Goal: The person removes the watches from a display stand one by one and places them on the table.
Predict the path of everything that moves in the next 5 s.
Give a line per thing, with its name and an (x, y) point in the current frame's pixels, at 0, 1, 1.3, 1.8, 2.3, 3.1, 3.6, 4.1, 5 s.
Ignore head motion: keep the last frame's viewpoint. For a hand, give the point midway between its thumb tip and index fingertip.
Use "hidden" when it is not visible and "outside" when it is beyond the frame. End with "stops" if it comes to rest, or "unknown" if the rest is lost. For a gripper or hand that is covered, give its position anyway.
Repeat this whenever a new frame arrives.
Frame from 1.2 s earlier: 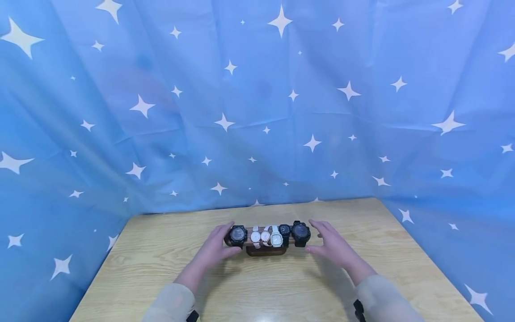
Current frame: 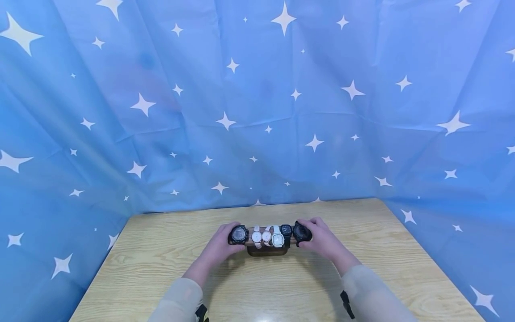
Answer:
large black sports watch: (303, 233) (307, 234) (313, 235) (319, 244) (315, 255) (309, 268) (306, 273) stops
right hand: (305, 232) (309, 233) (315, 236) (321, 245) (321, 255) (318, 267) (318, 273) (318, 272) (314, 240)

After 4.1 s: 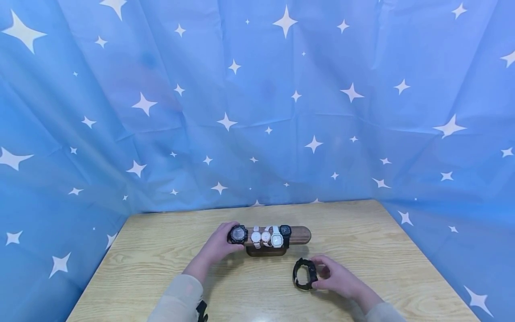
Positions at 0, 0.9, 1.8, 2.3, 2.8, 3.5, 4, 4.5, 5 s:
slim black watch: (285, 233) (285, 233) (285, 233) (285, 233) (285, 232) (286, 232) (286, 232) (291, 233) (296, 233)
right hand: (317, 272) (313, 240) (301, 231) (296, 231) (292, 231) (290, 231) (289, 232) (294, 233) (299, 233)

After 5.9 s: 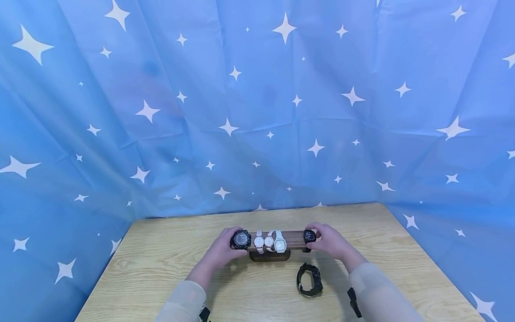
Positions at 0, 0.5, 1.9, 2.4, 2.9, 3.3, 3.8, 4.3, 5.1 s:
slim black watch: (309, 238) (312, 239) (312, 251) (299, 257) (291, 264) (285, 270) (282, 278) (282, 282) (282, 284)
right hand: (313, 237) (315, 239) (317, 251) (309, 256) (302, 263) (298, 270) (295, 277) (296, 281) (296, 276)

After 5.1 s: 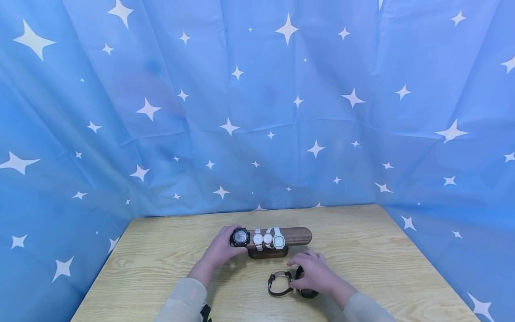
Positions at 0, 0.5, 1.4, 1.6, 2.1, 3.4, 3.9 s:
white square digital watch: (278, 241) (278, 241) (278, 241) (278, 241) (279, 241) (289, 238) (294, 237)
right hand: (295, 276) (296, 257) (287, 243) (284, 242) (284, 242) (295, 240) (300, 240)

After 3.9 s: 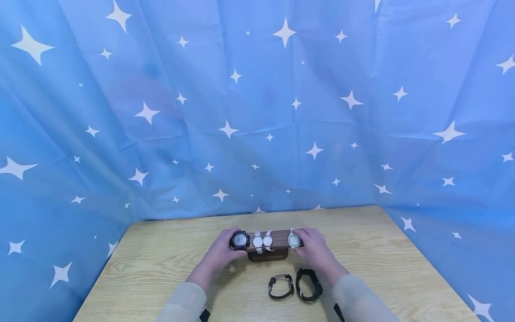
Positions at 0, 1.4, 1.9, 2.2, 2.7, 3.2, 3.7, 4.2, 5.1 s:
white square digital watch: (294, 240) (306, 239) (311, 240) (313, 243) (311, 249) (303, 255) (294, 258) (288, 260) (267, 267)
right hand: (300, 242) (312, 240) (318, 243) (320, 246) (318, 252) (309, 257) (300, 260) (293, 262) (271, 268)

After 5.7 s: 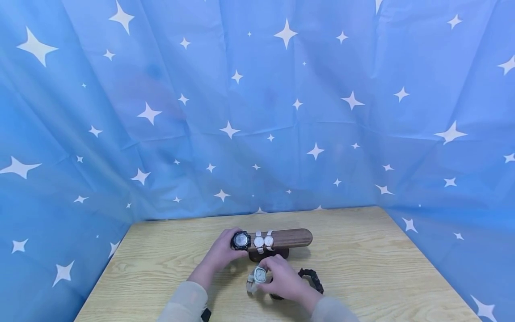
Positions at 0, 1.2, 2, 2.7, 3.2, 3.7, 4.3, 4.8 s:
white square digital watch: (257, 277) (248, 288) stops
right hand: (264, 278) (265, 291) (266, 283) (276, 261) (279, 250) (279, 245) stops

